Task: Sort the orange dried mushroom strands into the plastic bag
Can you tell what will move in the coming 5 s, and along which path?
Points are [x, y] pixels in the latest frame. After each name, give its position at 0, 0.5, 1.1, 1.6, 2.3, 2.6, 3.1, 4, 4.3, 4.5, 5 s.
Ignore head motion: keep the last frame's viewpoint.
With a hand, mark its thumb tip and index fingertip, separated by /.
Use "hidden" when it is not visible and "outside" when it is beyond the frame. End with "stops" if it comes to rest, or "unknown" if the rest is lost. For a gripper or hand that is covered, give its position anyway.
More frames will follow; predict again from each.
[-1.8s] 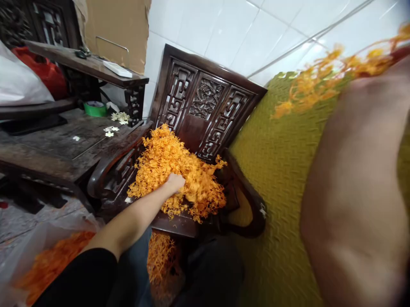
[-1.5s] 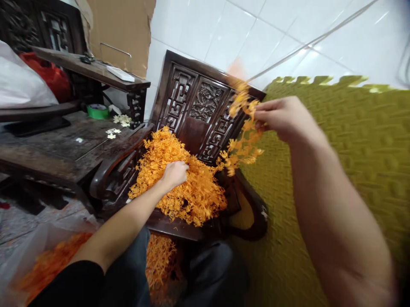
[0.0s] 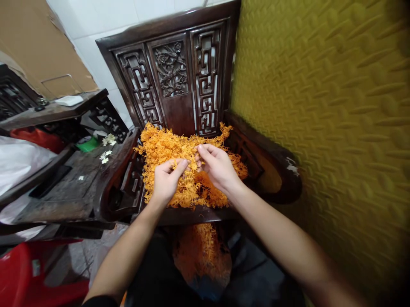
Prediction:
orange branching strand bunch: [192, 165] [191, 169] [190, 170] [185, 166] [177, 166] [172, 166] [178, 165] [184, 157] [179, 161] [179, 161] [180, 165]
left hand: [188, 162]/[189, 167] [188, 167]/[188, 176] [188, 171]/[188, 177] [180, 159]/[182, 165] [174, 151]/[173, 156] [156, 143]/[158, 148] [170, 148]/[169, 149] [174, 148]/[176, 149] [172, 144]/[176, 141] [173, 144]/[179, 143] [181, 160]/[180, 157]
right hand: [197, 144]/[197, 152] [203, 142]/[206, 154] [189, 153]/[188, 159] [199, 149]/[201, 153] [180, 159]/[187, 167] [184, 160]/[187, 165] [183, 159]/[189, 165] [210, 144]/[204, 144] [175, 172]/[176, 159] [177, 167]/[177, 158] [181, 164]/[181, 168]

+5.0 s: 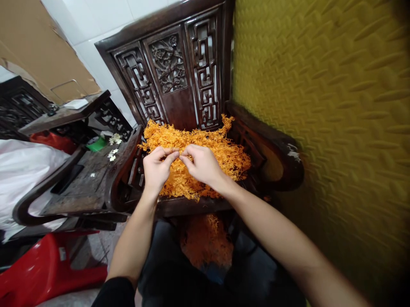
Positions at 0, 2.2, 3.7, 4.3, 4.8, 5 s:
orange branching strand bunch: [179, 158] [183, 157] [173, 162] [174, 162] [167, 166] [176, 159]
left hand: [180, 152]/[179, 150] [179, 162]/[177, 160] [145, 150]/[143, 150] [165, 149]/[162, 148] [142, 142]/[140, 145] [154, 140]/[151, 141]
right hand: [180, 156]/[181, 160] [201, 137]/[207, 144] [201, 139]/[199, 141] [183, 147]/[187, 158] [208, 133]/[207, 143] [205, 142]/[203, 144]

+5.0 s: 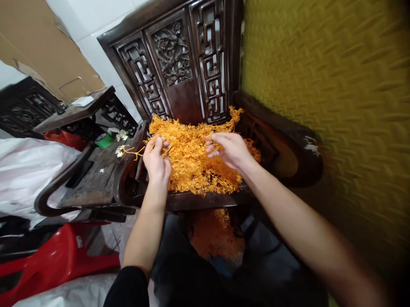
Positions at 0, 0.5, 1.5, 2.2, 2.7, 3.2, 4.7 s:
orange branching strand bunch: [181, 155] [183, 156] [190, 162] [194, 163] [191, 161] [188, 159] [172, 155]
left hand: [157, 137]/[155, 138] [179, 140]/[175, 140] [187, 147]/[185, 147] [186, 150]/[183, 149] [177, 145]/[188, 142] [174, 142]/[184, 139] [144, 152]/[137, 150]
right hand: [210, 137]/[208, 140] [192, 145]/[192, 148] [188, 151]/[183, 138] [207, 138]/[206, 139] [207, 142]/[201, 137] [193, 149]/[194, 148] [195, 147]/[192, 149]

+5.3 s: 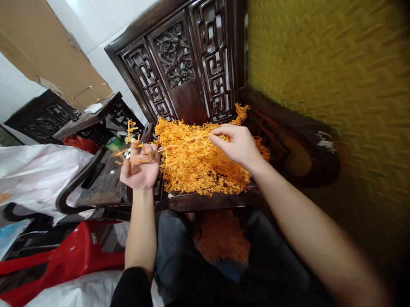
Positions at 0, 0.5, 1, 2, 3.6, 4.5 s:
orange branching strand bunch: [172, 147] [196, 164] [178, 156] [167, 150] [160, 150] [182, 160]
left hand: [124, 160]/[138, 149] [187, 163]/[186, 162] [179, 158]/[175, 159] [170, 154]/[166, 158] [166, 149]/[166, 156] [185, 165]/[180, 169]
right hand: [210, 138]/[206, 139] [205, 144]/[198, 142] [209, 131]/[207, 135] [187, 146]/[188, 155] [200, 201]/[199, 202] [207, 132]/[209, 142]

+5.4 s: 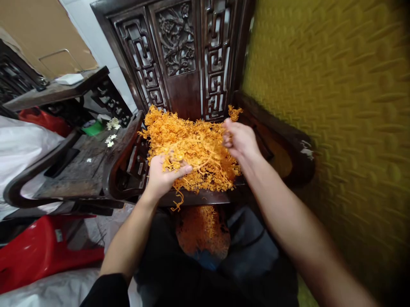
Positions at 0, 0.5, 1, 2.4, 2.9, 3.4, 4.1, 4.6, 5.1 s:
orange branching strand bunch: [189, 158] [188, 153] [183, 162] [176, 169] [174, 160] [185, 157] [187, 152] [186, 158] [178, 161]
left hand: [193, 167]/[183, 170] [191, 167]/[183, 171] [189, 172]/[180, 173] [178, 179]/[169, 176] [175, 170]/[168, 165] [181, 151]/[182, 157] [183, 152]/[183, 152] [187, 153]/[187, 154] [177, 154]/[178, 161]
right hand: [222, 117]/[227, 130] [214, 127]/[207, 133] unknown

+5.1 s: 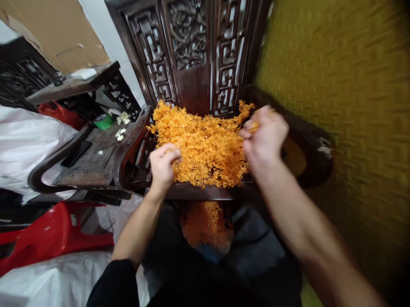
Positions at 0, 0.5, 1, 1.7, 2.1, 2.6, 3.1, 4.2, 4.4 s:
orange branching strand bunch: [186, 158] [196, 160] [193, 155] [170, 152] [179, 154] [169, 156] [177, 159] [185, 154] [184, 155]
left hand: [185, 151]/[185, 158] [194, 157]/[193, 159] [192, 146]/[190, 144] [168, 135]/[166, 142] [173, 136]/[173, 140] [162, 134]/[162, 140] [169, 135]/[168, 143] [183, 137]/[180, 142] [183, 138]/[184, 143]
right hand: [248, 114]/[246, 131] [233, 124]/[236, 133] [195, 154]/[193, 148] [189, 169]/[191, 176] [189, 159]/[186, 153] [182, 168]/[183, 171] [181, 164]/[187, 170] [200, 159]/[206, 153] [194, 162]/[190, 149]

